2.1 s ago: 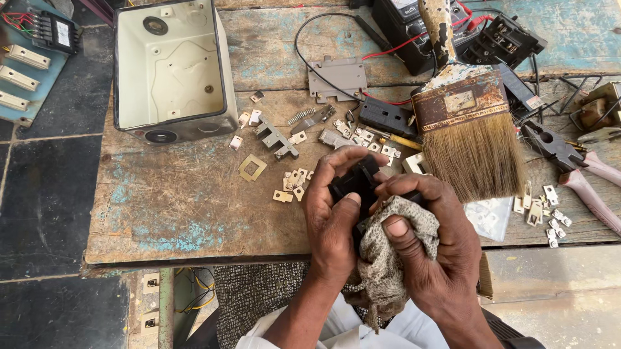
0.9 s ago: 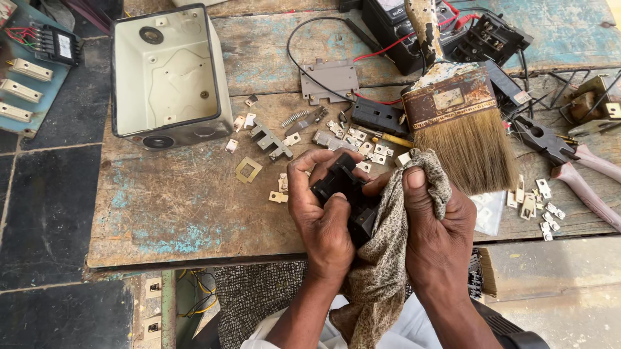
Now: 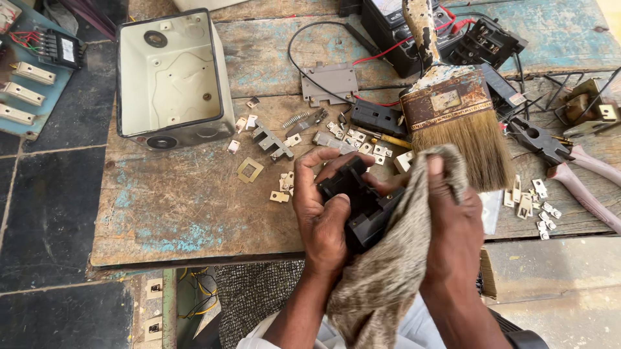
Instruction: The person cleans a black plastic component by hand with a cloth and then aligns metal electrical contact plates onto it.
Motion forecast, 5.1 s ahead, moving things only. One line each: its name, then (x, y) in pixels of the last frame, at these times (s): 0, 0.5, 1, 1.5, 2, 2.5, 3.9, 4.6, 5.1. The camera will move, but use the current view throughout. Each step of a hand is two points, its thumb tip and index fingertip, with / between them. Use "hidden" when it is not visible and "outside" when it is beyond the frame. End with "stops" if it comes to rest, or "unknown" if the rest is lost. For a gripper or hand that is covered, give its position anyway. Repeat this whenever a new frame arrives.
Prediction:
black plastic contactor housing: (361, 204) (369, 203) (385, 208) (362, 188) (350, 190) (359, 199) (357, 198) (352, 198) (343, 191)
dirty speckled cloth: (393, 257) (398, 262) (433, 249) (371, 272) (355, 268) (374, 269) (371, 261) (368, 266) (356, 257)
left hand: (348, 199)/(336, 154) (324, 171)/(344, 147) (367, 230)/(354, 129) (327, 187)/(343, 132) (306, 182)/(329, 127) (340, 196)/(335, 130) (306, 180)/(347, 133) (303, 179)/(333, 135) (299, 175)/(318, 132)
right hand: (419, 169)/(389, 181) (411, 195)/(404, 175) (454, 163)/(446, 165) (386, 222)/(398, 193) (376, 223)/(388, 198) (386, 211)/(389, 191) (382, 220)/(386, 197) (382, 230)/(385, 217) (370, 219)/(373, 209)

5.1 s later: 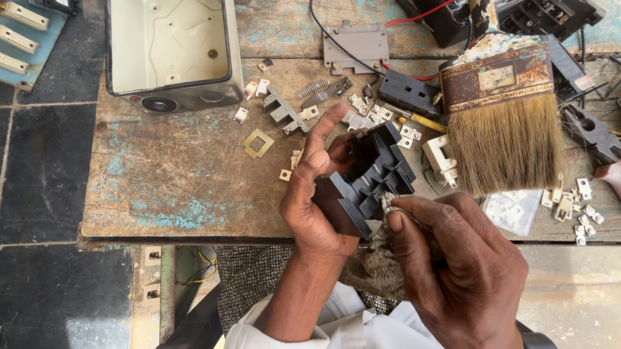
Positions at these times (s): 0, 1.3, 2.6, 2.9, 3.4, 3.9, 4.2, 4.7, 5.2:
black plastic contactor housing: (367, 180) (360, 182) (366, 187) (370, 194) (366, 193) (366, 195) (378, 210) (388, 216) (400, 219)
dirty speckled cloth: (378, 260) (377, 270) (384, 261) (434, 247) (385, 258) (401, 254) (418, 255) (416, 260) (431, 234)
left hand: (318, 159)/(340, 106) (310, 165)/(337, 106) (320, 173)/(339, 108) (319, 177)/(352, 113) (314, 176)/(347, 111) (315, 178)/(351, 114) (339, 201)/(370, 118) (343, 202)/(375, 115) (394, 220)/(388, 123)
right hand: (398, 217)/(403, 205) (399, 222)/(405, 211) (403, 225)/(403, 206) (492, 209)/(483, 190) (392, 228)/(392, 214) (422, 224)/(423, 206) (433, 196)/(436, 168) (444, 197)/(440, 177) (431, 159)/(457, 183)

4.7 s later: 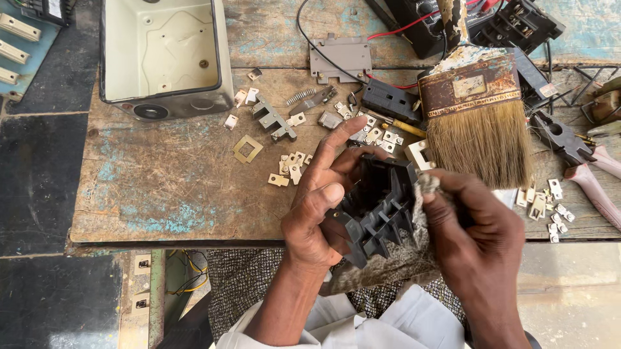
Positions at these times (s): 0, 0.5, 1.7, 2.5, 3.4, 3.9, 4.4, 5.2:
black plastic contactor housing: (375, 209) (386, 212) (389, 216) (401, 219) (404, 221) (401, 206) (398, 211) (393, 213)
dirty speckled cloth: (403, 254) (416, 229) (424, 219) (436, 208) (425, 264) (401, 248) (475, 217) (411, 235)
left hand: (334, 195)/(362, 120) (379, 211)/(373, 127) (408, 230)/(378, 141) (425, 239)/(395, 154) (426, 276)/(400, 154) (416, 269)/(388, 151) (424, 266)/(372, 144) (419, 259)/(378, 140)
right hand: (426, 195)/(423, 177) (413, 160)/(438, 182) (432, 138)/(430, 176) (464, 179)/(442, 168) (455, 293)/(418, 243) (408, 269)/(399, 221) (541, 177)/(509, 148) (401, 202)/(418, 189)

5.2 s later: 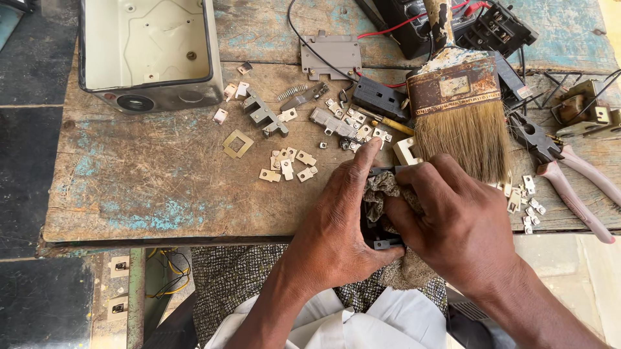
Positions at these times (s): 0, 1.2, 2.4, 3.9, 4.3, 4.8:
black plastic contactor housing: (382, 207) (385, 201) (389, 231) (365, 207) (378, 214) (372, 211)
dirty speckled cloth: (398, 228) (379, 222) (411, 192) (394, 200) (425, 231) (412, 216)
left hand: (405, 251)/(370, 136) (413, 251)/(377, 137) (405, 258)/(396, 175) (391, 240)/(364, 161) (381, 242)/(377, 167) (373, 234)/(373, 161)
right hand: (388, 197)/(405, 184) (396, 232)/(389, 205) (401, 197)/(411, 158) (404, 254)/(397, 209) (458, 222)/(447, 204) (406, 235)/(410, 204)

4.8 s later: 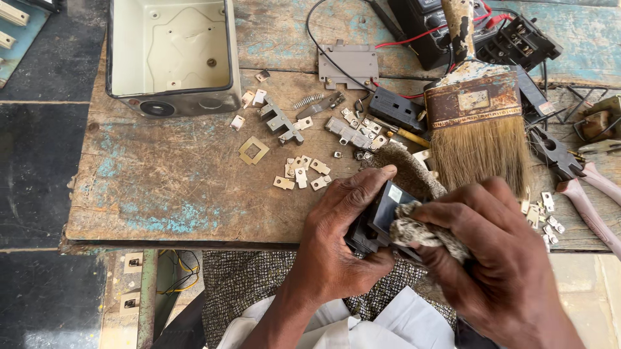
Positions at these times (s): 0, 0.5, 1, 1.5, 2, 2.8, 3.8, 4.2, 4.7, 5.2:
black plastic contactor housing: (382, 221) (375, 228) (372, 235) (370, 239) (374, 242) (383, 220) (380, 213) (388, 206) (391, 205) (395, 207)
dirty speckled cloth: (422, 228) (404, 219) (399, 213) (394, 214) (399, 218) (428, 243) (411, 218) (421, 215) (426, 219) (436, 228)
left hand: (383, 244)/(384, 172) (380, 248)/(385, 173) (384, 244)/(383, 174) (392, 244)/(383, 167) (382, 245)/(388, 172) (384, 244)/(387, 173) (400, 237)/(389, 156) (396, 240)/(384, 156) (395, 231)/(382, 151) (399, 227)/(380, 154)
right hand: (416, 247)/(421, 215) (418, 253)/(403, 216) (407, 251)/(401, 216) (409, 249)/(394, 216) (410, 250)/(397, 212) (416, 258)/(413, 235) (388, 219)/(400, 207) (396, 215)/(421, 209) (404, 219)/(426, 218) (416, 232)/(443, 227)

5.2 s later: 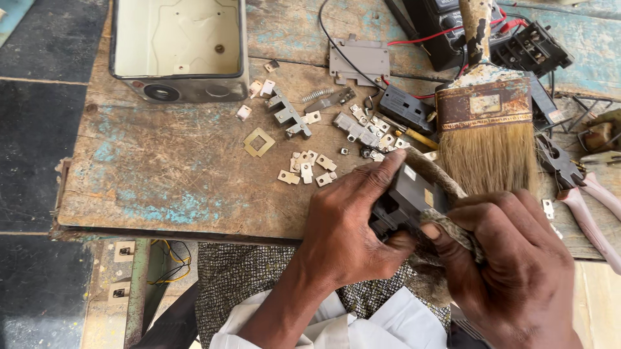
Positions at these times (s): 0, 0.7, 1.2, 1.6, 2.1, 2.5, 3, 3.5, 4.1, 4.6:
black plastic contactor housing: (406, 202) (395, 202) (401, 206) (398, 213) (392, 224) (404, 209) (388, 204) (388, 203) stops
dirty speckled cloth: (448, 225) (417, 206) (445, 229) (434, 236) (428, 263) (479, 253) (419, 247) (419, 256) (420, 254) (420, 251)
left hand: (406, 222)/(395, 148) (401, 229)/(389, 150) (392, 228)/(390, 156) (395, 229)/(389, 156) (395, 230)/(393, 167) (397, 233)/(393, 184) (390, 230)/(386, 168) (396, 221)/(397, 169) stops
right hand: (427, 227)/(456, 224) (400, 206)/(422, 203) (459, 187)/(459, 196) (399, 189)/(422, 192) (385, 182)/(412, 181) (508, 225)/(506, 221) (433, 207)/(432, 193) (412, 188)/(406, 181) (406, 178)/(403, 178) (412, 182)/(408, 181)

